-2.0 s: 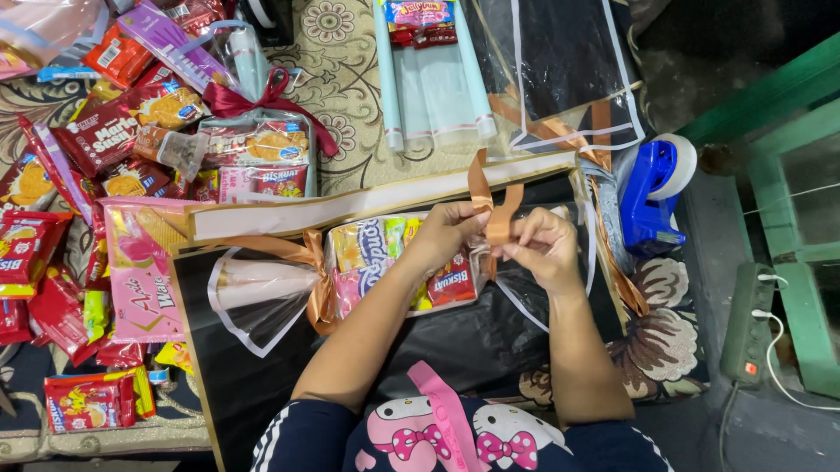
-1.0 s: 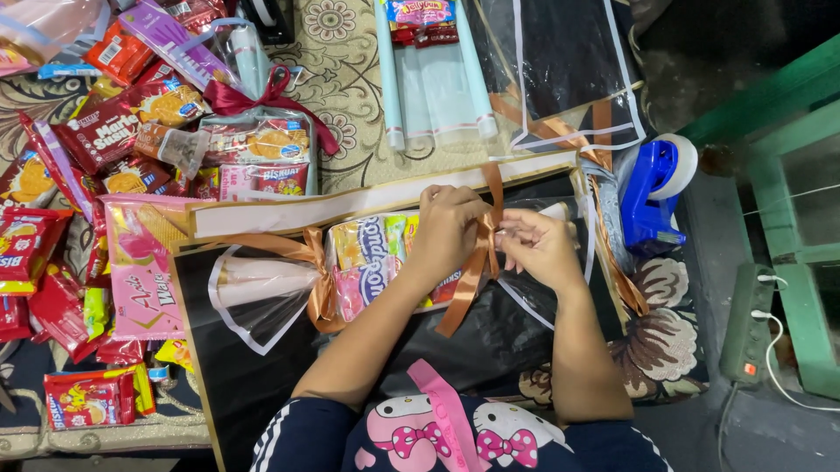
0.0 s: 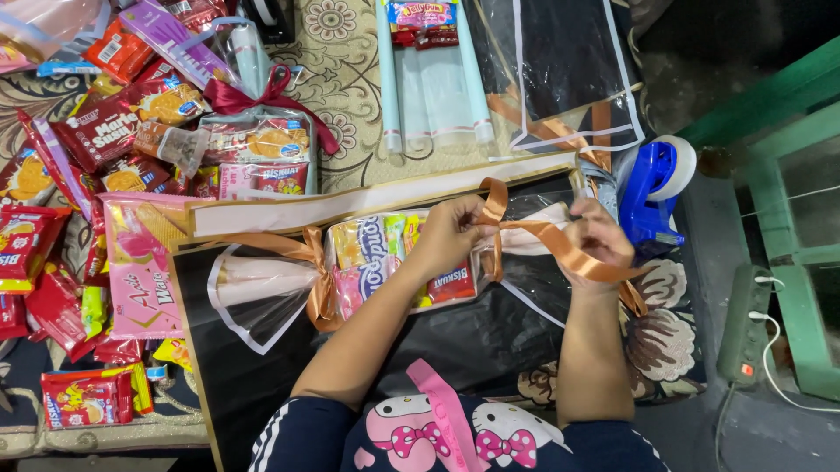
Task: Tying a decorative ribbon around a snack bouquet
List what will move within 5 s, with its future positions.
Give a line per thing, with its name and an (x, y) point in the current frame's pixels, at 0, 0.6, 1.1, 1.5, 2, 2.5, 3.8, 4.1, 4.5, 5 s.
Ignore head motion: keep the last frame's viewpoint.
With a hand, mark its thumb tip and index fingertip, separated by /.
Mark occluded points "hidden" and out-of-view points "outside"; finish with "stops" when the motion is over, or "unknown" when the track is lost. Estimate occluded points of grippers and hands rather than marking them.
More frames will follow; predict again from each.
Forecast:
copper satin ribbon: (505, 228) (499, 229) (489, 240) (486, 238) (488, 228) (515, 209) (505, 208) (512, 198) (501, 194) (499, 195)
left hand: (494, 233)/(487, 227) (499, 231)/(494, 222) (478, 208)/(474, 206) (479, 203)/(476, 201) (490, 197)/(484, 199) (483, 213)/(481, 181) (509, 236)/(501, 225) (496, 224)/(494, 225) (494, 221)/(490, 223) (488, 225)/(484, 223)
right hand: (569, 249)/(575, 232) (497, 239)/(501, 229) (492, 269)/(490, 268) (499, 300)/(497, 299) (505, 255)/(501, 257) (509, 214)/(510, 248) (521, 206)/(525, 193) (583, 189)/(590, 182) (566, 199)/(579, 182) (587, 192)/(579, 181)

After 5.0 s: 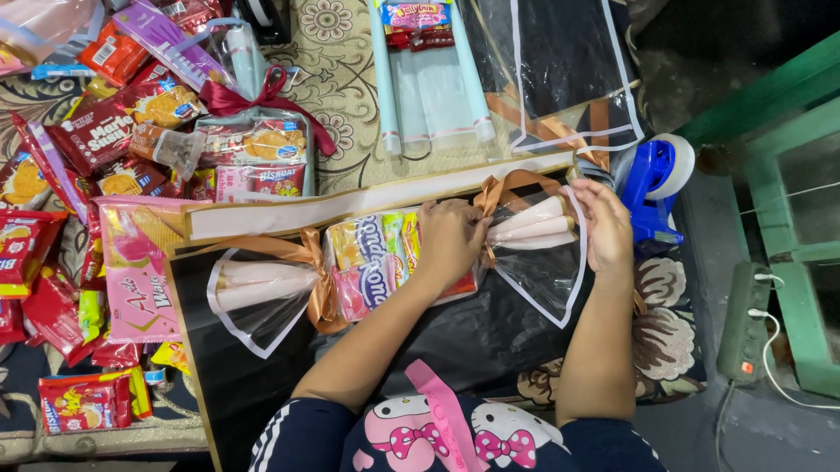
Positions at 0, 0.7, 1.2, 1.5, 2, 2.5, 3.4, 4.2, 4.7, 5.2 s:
left hand: (487, 224)/(483, 223) (485, 229)/(481, 231) (493, 236)/(493, 232) (490, 232)/(490, 229) (488, 233)/(487, 228) (486, 230)/(486, 225) (477, 223)/(476, 219) (476, 222)/(476, 219) (474, 222)/(473, 218) (468, 228)/(469, 211)
right hand: (586, 191)/(577, 179) (558, 199)/(548, 205) (546, 217)/(547, 197) (545, 223)/(544, 196) (555, 217)/(548, 214) (550, 220)/(563, 181) (559, 222)/(568, 188) (552, 217)/(552, 199) (564, 270)/(586, 253) (561, 258)/(577, 246)

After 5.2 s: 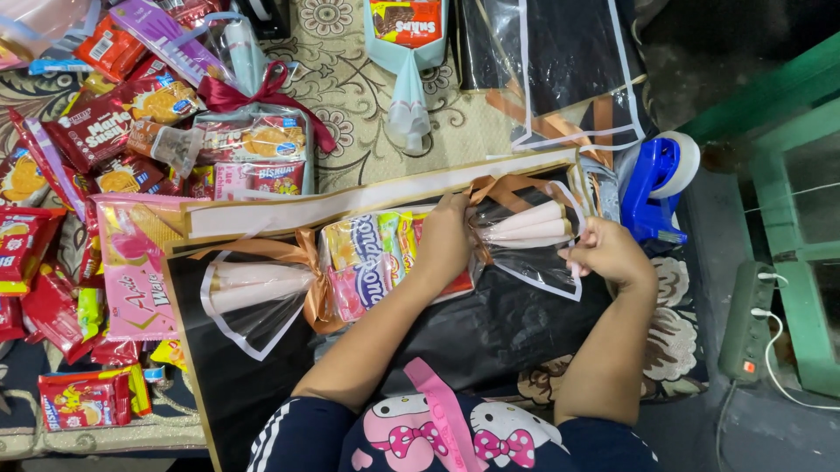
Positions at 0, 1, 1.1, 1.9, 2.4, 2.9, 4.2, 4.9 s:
left hand: (469, 227)/(470, 209) (476, 212)/(475, 210) (481, 212)/(480, 212) stops
right hand: (563, 256)/(580, 245) (495, 262)/(486, 240) (496, 261)/(487, 239) (515, 213)/(531, 241) (504, 236)/(504, 230) (500, 225)/(503, 232) (496, 228)/(486, 227) (499, 229)/(497, 221)

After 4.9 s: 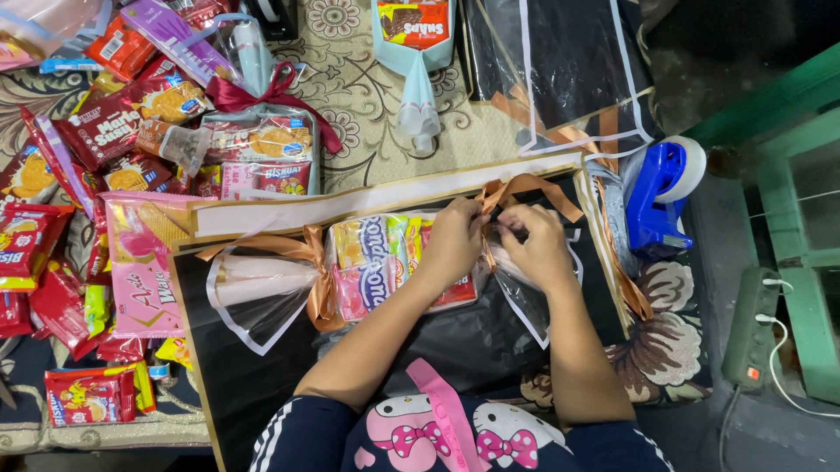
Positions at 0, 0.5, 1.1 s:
right hand: (501, 232)/(500, 224) (584, 196)/(587, 189) (547, 215)/(525, 203)

